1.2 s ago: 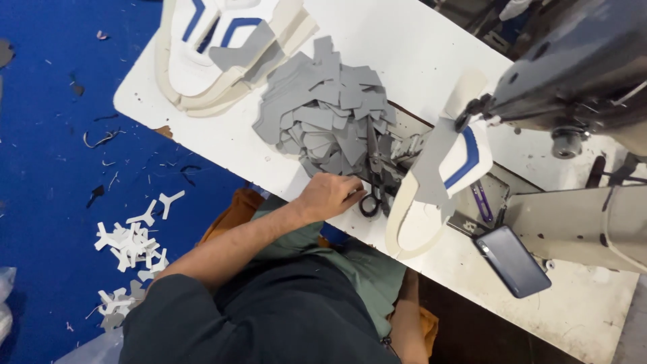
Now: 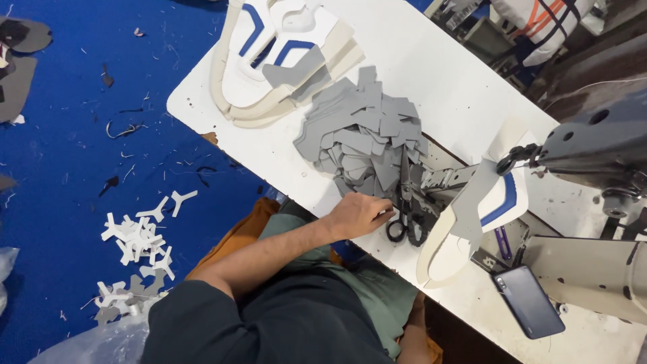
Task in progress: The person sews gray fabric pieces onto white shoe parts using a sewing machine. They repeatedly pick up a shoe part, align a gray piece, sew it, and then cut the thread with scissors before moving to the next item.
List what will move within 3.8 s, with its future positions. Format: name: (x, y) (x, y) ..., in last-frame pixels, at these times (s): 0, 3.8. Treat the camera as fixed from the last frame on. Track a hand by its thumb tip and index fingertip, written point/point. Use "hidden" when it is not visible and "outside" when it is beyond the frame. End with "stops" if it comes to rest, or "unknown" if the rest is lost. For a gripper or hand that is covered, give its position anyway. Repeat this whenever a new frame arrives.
left hand: (392, 216)/(386, 213) (187, 43)/outside

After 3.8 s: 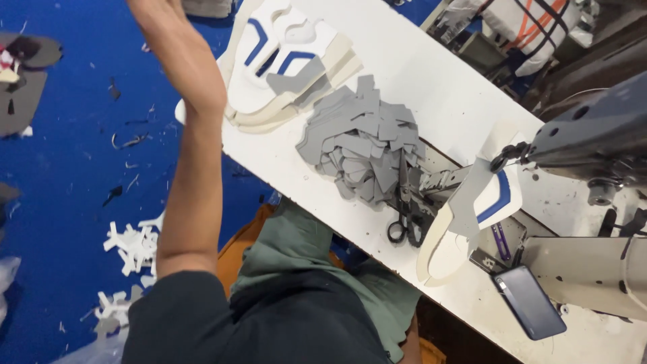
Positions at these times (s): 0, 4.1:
left hand: (205, 58)/(189, 12) (385, 240)/(371, 239)

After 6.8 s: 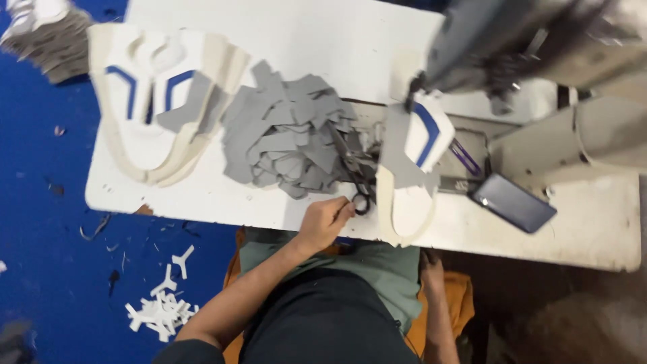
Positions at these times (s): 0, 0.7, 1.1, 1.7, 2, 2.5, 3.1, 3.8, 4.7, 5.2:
white shoe upper with blue stripes and gray panels: (410, 166) (422, 165) (423, 161) (433, 172) (426, 168) (421, 158) (419, 152) (422, 131) (416, 121) (407, 116)
left hand: (353, 204)/(351, 211) (404, 162)/(390, 133) (410, 164)/(403, 137) (402, 164)/(395, 137) (404, 163)/(396, 135) (407, 150)/(394, 129) (394, 135)/(390, 111) (400, 107)/(394, 85) (401, 112)/(389, 88) (400, 104)/(393, 83)
right hand: (422, 253)/(422, 250) (418, 177)/(418, 164) (415, 180)/(417, 166) (443, 194)/(454, 178) (454, 188)/(469, 171) (420, 167)/(420, 170) (422, 160)/(423, 165) (426, 137)/(428, 140) (412, 128)/(411, 138) (411, 125)/(408, 131)

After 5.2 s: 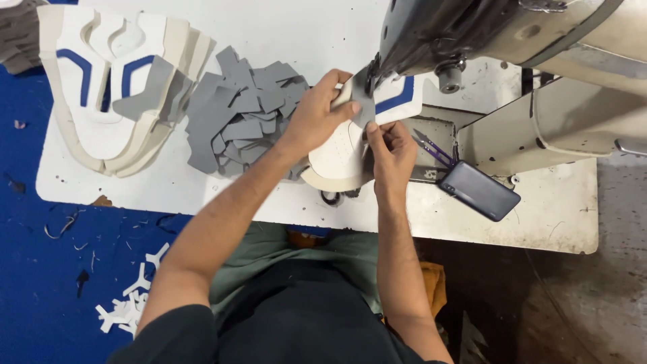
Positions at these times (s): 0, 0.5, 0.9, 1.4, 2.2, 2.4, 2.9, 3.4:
white shoe upper with blue stripes and gray panels: (360, 119) (352, 111) (348, 110) (355, 121) (374, 111) (376, 106) (371, 104) (375, 97)
left hand: (358, 105)/(352, 85) (356, 92)/(352, 73) (351, 80)/(347, 62) (354, 78)/(352, 58) (355, 108)/(345, 101) (355, 107)/(344, 98) (352, 107)/(339, 97) (331, 75)/(336, 73)
right hand: (372, 126)/(370, 132) (367, 112)/(360, 124) (393, 174)/(398, 157) (372, 188)/(391, 162) unknown

